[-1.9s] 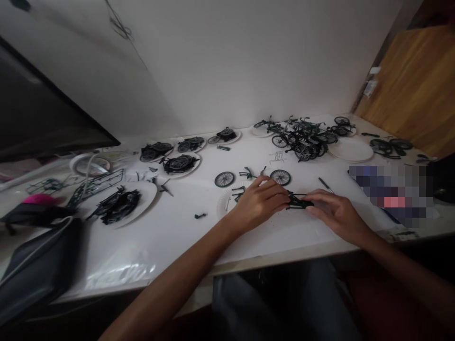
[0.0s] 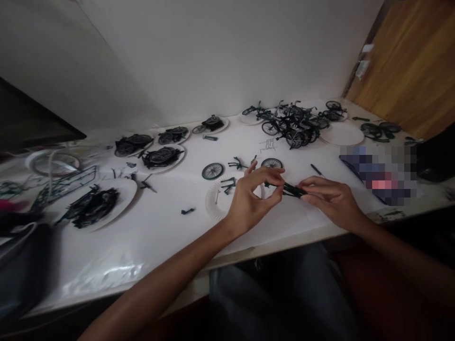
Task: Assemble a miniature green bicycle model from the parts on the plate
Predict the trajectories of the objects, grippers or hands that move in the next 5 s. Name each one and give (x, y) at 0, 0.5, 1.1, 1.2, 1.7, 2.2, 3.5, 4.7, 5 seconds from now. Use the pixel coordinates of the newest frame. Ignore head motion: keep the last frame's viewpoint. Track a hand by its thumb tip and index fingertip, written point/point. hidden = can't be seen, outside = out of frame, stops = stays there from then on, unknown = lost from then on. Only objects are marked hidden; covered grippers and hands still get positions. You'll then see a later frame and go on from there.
black spoked miniature wheel: (213, 170) (213, 170) (213, 170) (213, 170) (213, 170) (213, 170) (194, 171) (197, 169) (202, 179)
left hand: (283, 188)/(281, 190) (285, 189)/(282, 191) (287, 192)/(286, 190) (287, 191)/(287, 189) (272, 210)/(284, 183) (196, 194)/(201, 184) (201, 174)/(203, 162) (203, 171)/(205, 158) (205, 177)/(208, 165)
right hand: (302, 196)/(295, 191) (303, 197)/(294, 192) (303, 198)/(295, 191) (302, 198)/(296, 190) (301, 196)/(297, 189) (297, 197)/(295, 191) (239, 176)/(238, 184) (236, 178)/(231, 184) (238, 168)/(233, 165)

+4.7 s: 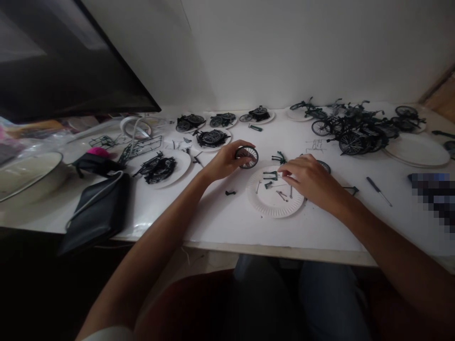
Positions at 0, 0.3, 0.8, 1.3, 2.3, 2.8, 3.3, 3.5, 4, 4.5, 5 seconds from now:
black spoked miniature wheel: (246, 157) (246, 167) stops
thin silver metal pin: hidden (287, 162) (278, 165) (265, 156) (260, 157) (259, 159) (257, 155) (256, 154) (254, 150) (264, 161) (269, 165)
left hand: (252, 160)/(254, 148) (251, 166)/(254, 155) (277, 169)/(279, 168) (260, 157)/(263, 158) (256, 157)/(258, 158) (255, 158)/(258, 159) (254, 162)/(256, 163) (249, 159)/(252, 163) (258, 155)/(256, 157) (264, 159)/(264, 161) (266, 164)/(267, 165)
right hand: (285, 175)/(277, 178) (291, 164)/(286, 160) (283, 166)/(283, 162) (295, 181)/(283, 181) (290, 177)/(283, 183) (281, 191)/(275, 200) (279, 188)/(271, 189) (280, 185)/(272, 181) (280, 173)/(279, 153) stops

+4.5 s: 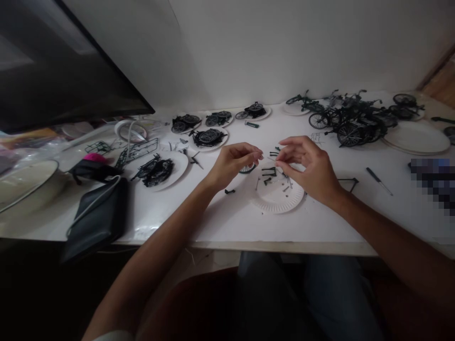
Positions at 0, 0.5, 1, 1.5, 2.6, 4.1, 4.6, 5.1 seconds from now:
thin silver metal pin: (262, 156) (267, 160) (268, 162) stops
left hand: (261, 154)/(261, 156) (263, 159)/(264, 160) (267, 162)/(264, 162) (272, 164)/(269, 164) stops
right hand: (277, 165)/(279, 147) (276, 165)/(279, 148) (274, 168)/(277, 153) (272, 164)/(277, 162) (279, 165)/(277, 162) (282, 156)/(280, 153) (282, 157)/(279, 153) (276, 167)/(270, 161)

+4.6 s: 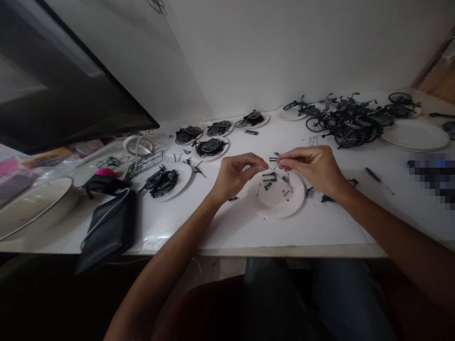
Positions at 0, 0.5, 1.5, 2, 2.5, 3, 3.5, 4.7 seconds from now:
green miniature bicycle frame: (333, 193) (333, 193) (333, 193) (333, 193) (337, 197) (331, 197) (331, 197) (348, 201)
thin silver metal pin: (272, 168) (269, 168) (324, 168) (331, 192) (331, 193) (326, 199) (325, 201) (335, 188)
left hand: (267, 168)/(267, 169) (268, 168)/(268, 168) (308, 186)/(306, 169) (325, 201)/(328, 196) (326, 203)/(328, 200) (328, 206)/(329, 203) (327, 207)/(327, 205) (330, 191)/(332, 189)
right hand: (279, 163)/(277, 159) (274, 172)/(268, 167) (330, 168)/(322, 170) (338, 191)/(338, 192) (338, 195)/(336, 197) (337, 200)/(332, 200) (335, 201)/(332, 201) (335, 180)/(335, 183)

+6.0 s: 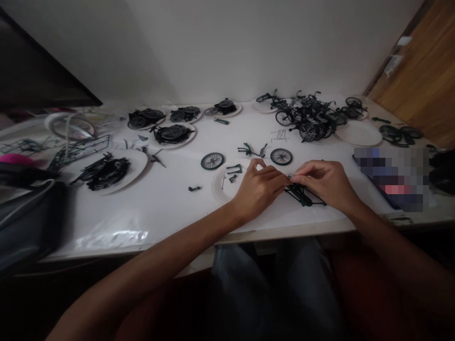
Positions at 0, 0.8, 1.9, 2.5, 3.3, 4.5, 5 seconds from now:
left hand: (287, 181)/(288, 185) (284, 180)/(287, 185) (285, 180)/(285, 185) (286, 180)/(284, 186) (284, 190)/(287, 185) (289, 193)/(282, 191) (289, 193)/(282, 191)
right hand: (290, 178)/(295, 180) (290, 177)/(294, 181) (291, 177)/(295, 182) (289, 180)/(297, 184) (290, 181)/(295, 183) (290, 188)/(288, 189) (287, 190)/(291, 191)

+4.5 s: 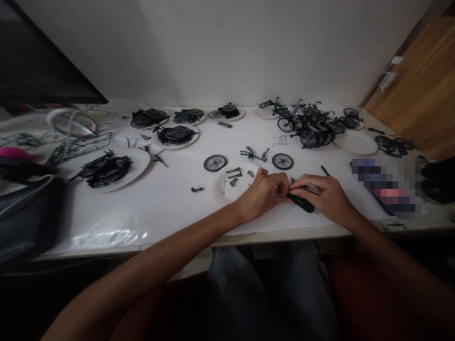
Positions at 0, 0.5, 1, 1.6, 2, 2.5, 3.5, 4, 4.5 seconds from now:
green miniature bicycle frame: (300, 199) (301, 200) (301, 199) (306, 196) (306, 197) (307, 195) (305, 206) stops
left hand: (291, 197)/(283, 195) (290, 197)/(284, 195) (292, 198)/(285, 195) (295, 192)/(297, 191) (295, 193)/(296, 195) (299, 188)/(300, 186) (300, 190)/(301, 189) (300, 189)/(299, 188) (297, 188)/(297, 187)
right hand: (291, 192)/(289, 193) (288, 194)/(292, 195) (290, 193)/(294, 194) (298, 181)/(301, 183) (297, 181)/(304, 184) (300, 175)/(300, 178) (300, 181)/(300, 189) (302, 177)/(306, 193) (302, 182)/(299, 188)

